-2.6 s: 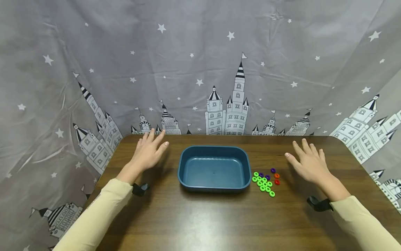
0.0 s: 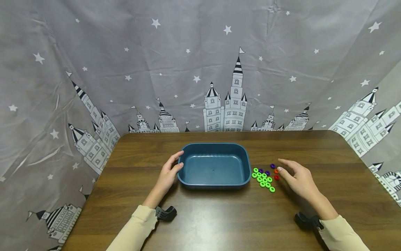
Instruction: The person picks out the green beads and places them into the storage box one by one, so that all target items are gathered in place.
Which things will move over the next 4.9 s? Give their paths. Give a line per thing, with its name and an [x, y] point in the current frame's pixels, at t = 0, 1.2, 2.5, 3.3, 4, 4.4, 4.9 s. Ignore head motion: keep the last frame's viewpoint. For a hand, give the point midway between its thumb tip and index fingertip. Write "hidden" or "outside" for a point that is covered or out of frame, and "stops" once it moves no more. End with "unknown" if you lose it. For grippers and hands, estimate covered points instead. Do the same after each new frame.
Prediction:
green ring bead: [269, 179] [269, 179] [269, 179] [268, 174] [254, 162] [241, 161] [224, 161]
right hand: [270, 163] [262, 178] [260, 180] [260, 173] [246, 162] [234, 161] [216, 161]

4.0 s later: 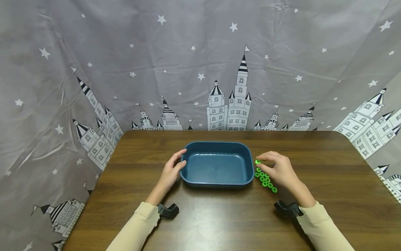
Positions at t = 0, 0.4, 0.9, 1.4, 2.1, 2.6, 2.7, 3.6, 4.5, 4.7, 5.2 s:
green ring bead: [258, 162] [245, 160] [228, 160] [218, 162] [214, 165] [216, 169] stops
right hand: [249, 162] [237, 160] [219, 160] [209, 162] [205, 165] [208, 168] [209, 169] [210, 169] [209, 162] [215, 159] [243, 152]

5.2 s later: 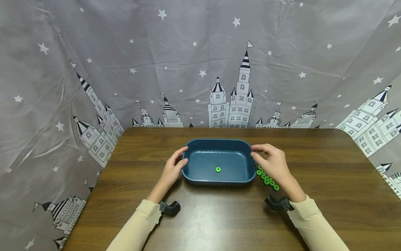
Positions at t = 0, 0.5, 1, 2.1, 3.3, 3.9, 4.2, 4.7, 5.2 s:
green ring bead: [260, 167] [260, 167] [260, 167] [260, 167] [260, 168] [260, 168] [261, 166] [264, 160] [250, 155]
right hand: [245, 150] [259, 160] [255, 162] [252, 166] [252, 168] [252, 168] [252, 166] [254, 160] [241, 155]

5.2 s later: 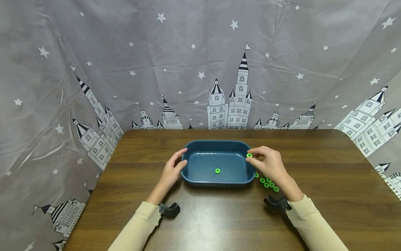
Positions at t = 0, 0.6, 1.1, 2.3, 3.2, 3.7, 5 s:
green ring bead: [249, 155] [227, 157] [223, 162] [223, 170] stops
right hand: [240, 156] [218, 157] [213, 164] [215, 171] [215, 165] [241, 157] [248, 175]

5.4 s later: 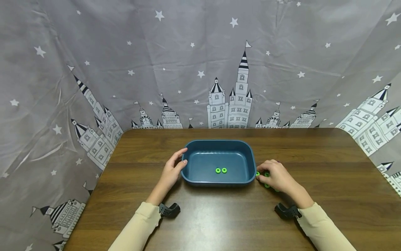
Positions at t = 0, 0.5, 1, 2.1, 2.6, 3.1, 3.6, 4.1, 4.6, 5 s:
green ring bead: [258, 174] [259, 165] [258, 153] [224, 160] [221, 161] [222, 164] [224, 165] [222, 168] stops
right hand: [249, 174] [251, 167] [250, 154] [215, 160] [213, 162] [214, 165] [215, 165] [215, 167] stops

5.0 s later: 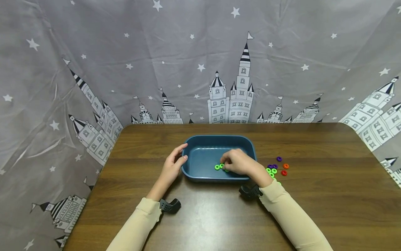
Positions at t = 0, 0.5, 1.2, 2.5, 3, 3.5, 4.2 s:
right hand: [214, 166] [214, 166] [234, 144] [269, 167] [266, 170] stops

